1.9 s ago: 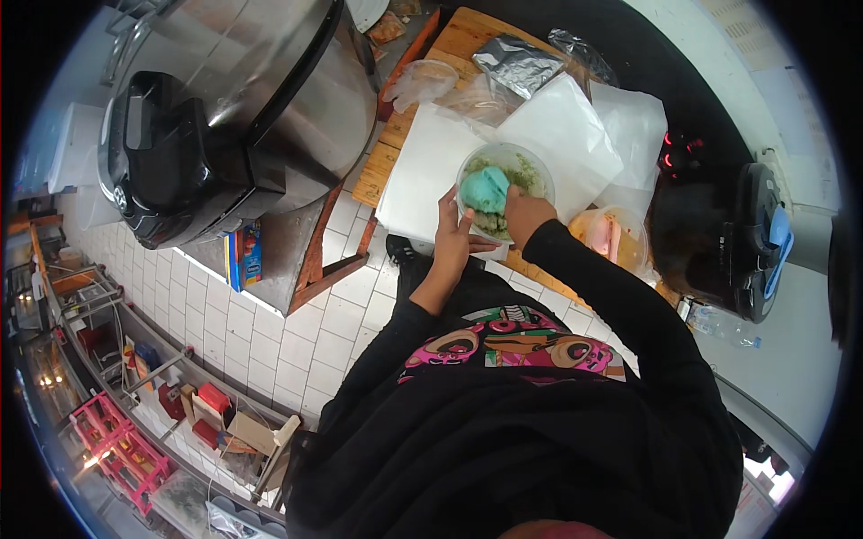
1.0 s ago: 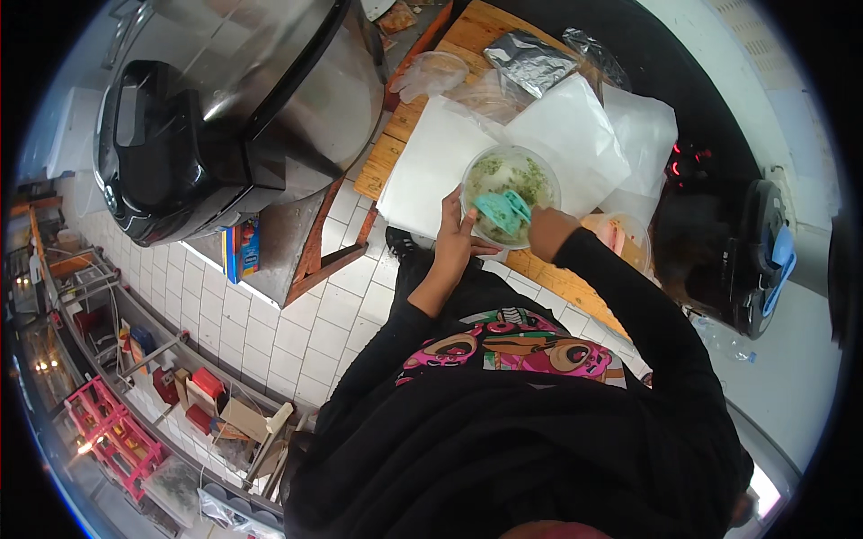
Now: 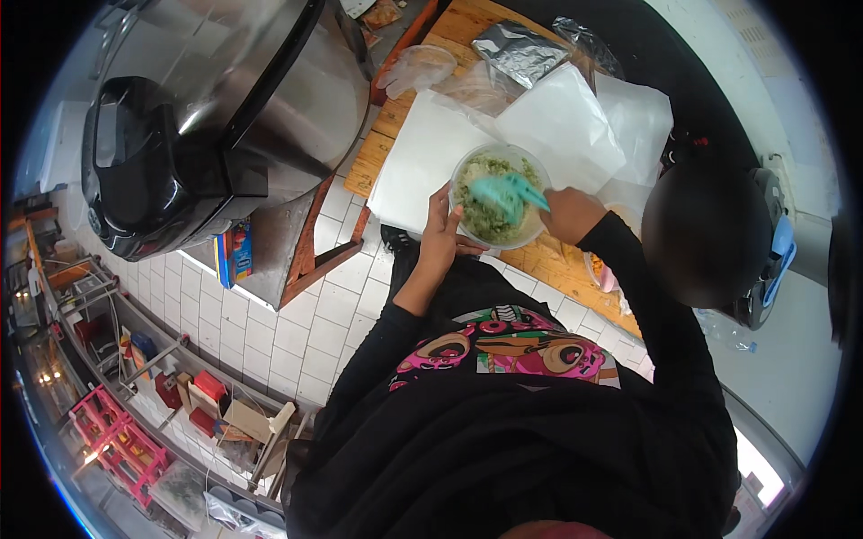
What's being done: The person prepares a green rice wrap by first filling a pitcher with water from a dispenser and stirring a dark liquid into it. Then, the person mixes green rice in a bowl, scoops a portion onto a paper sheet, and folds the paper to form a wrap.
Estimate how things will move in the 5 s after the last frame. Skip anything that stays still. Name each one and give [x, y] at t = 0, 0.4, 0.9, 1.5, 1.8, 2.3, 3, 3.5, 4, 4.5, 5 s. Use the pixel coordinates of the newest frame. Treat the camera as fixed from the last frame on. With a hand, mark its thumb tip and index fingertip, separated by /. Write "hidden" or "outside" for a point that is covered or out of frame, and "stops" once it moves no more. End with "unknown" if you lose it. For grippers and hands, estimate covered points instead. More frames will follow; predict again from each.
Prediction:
clear plastic bowl of green rice: [500, 197] [502, 196] [501, 195] [502, 196] [501, 198] [499, 196] [501, 197] [500, 198] [499, 196] [489, 159] [454, 55]
teal rice scoop: [507, 193] [494, 208] [513, 169] [497, 205] [495, 207] [517, 177] [500, 205] [492, 212] [520, 200] [562, 198] [524, 170]
portion of green rice: hidden hidden hidden hidden hidden hidden hidden hidden hidden [567, 181] [523, 154]
left hand: [462, 205]/[452, 186] [465, 203]/[454, 185] [462, 204]/[452, 185] [463, 203]/[454, 184] [460, 204]/[454, 186] [461, 205]/[450, 188] [461, 206]/[452, 191] [460, 205]/[454, 191] [455, 206]/[445, 199] [441, 179]/[428, 183] [435, 71]/[426, 76]
right hand: [548, 211]/[555, 206] [528, 231]/[534, 223] [546, 195]/[557, 188] [523, 229]/[529, 221] [522, 232]/[535, 241] [554, 210]/[566, 202] [534, 221]/[548, 232] [523, 232]/[538, 246] [546, 222]/[562, 238] [588, 233]/[588, 256] [549, 206]/[538, 220]

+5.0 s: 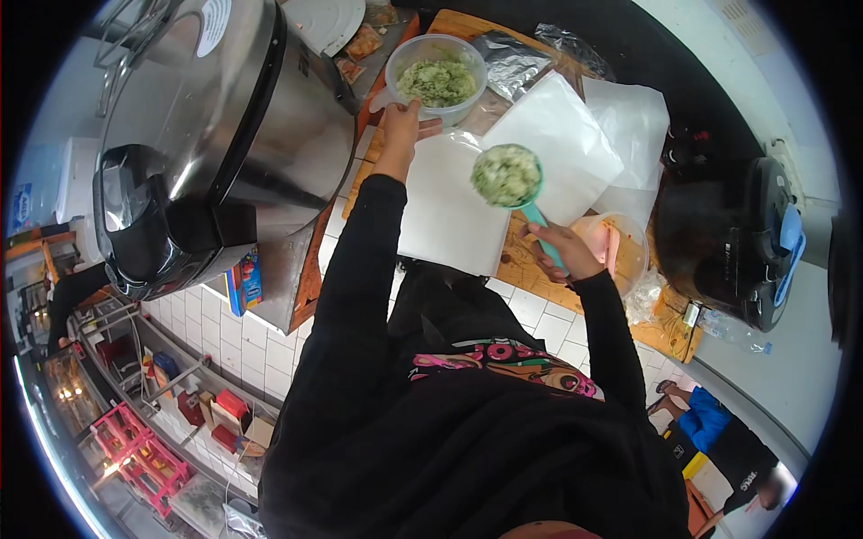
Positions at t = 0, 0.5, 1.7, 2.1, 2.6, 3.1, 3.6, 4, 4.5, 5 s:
teal rice scoop: [515, 189] [449, 205] [461, 196] [467, 74] [442, 73] stops
portion of green rice: [507, 175] hidden hidden [452, 200] [452, 200] [455, 231] [457, 230] stops
left hand: [419, 98]/[413, 103] [418, 267]/[428, 247] [408, 253]/[417, 243] [410, 244]/[418, 237] [396, 232]/[400, 226] [400, 256]/[399, 254] [406, 244]/[401, 242] [404, 243]/[396, 243] [451, 187]/[447, 171] [458, 192]/[460, 184]
right hand: [536, 226]/[528, 240] [480, 250]/[468, 211] [483, 235]/[488, 202] [480, 95]/[480, 93] [500, 256]/[497, 239] [509, 262]/[511, 257] [474, 292]/[456, 274] [477, 308]/[453, 291] unknown

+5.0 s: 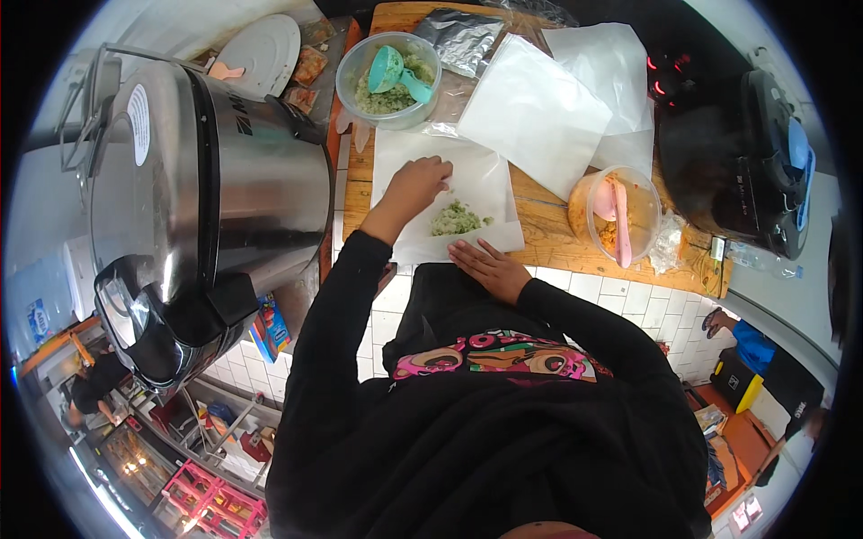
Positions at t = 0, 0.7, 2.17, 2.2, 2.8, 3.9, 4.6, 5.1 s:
white wrapping paper sheet: [448, 198] [456, 224] [448, 261] [449, 263] [440, 283] [462, 287] [511, 319] [531, 314]
left hand: [445, 186]/[445, 177] [443, 261]/[454, 236] [422, 261]/[428, 227] [428, 264]/[436, 227] [434, 275]/[429, 241] [478, 336]/[471, 278] [510, 304]/[523, 297] [536, 295]/[534, 267]

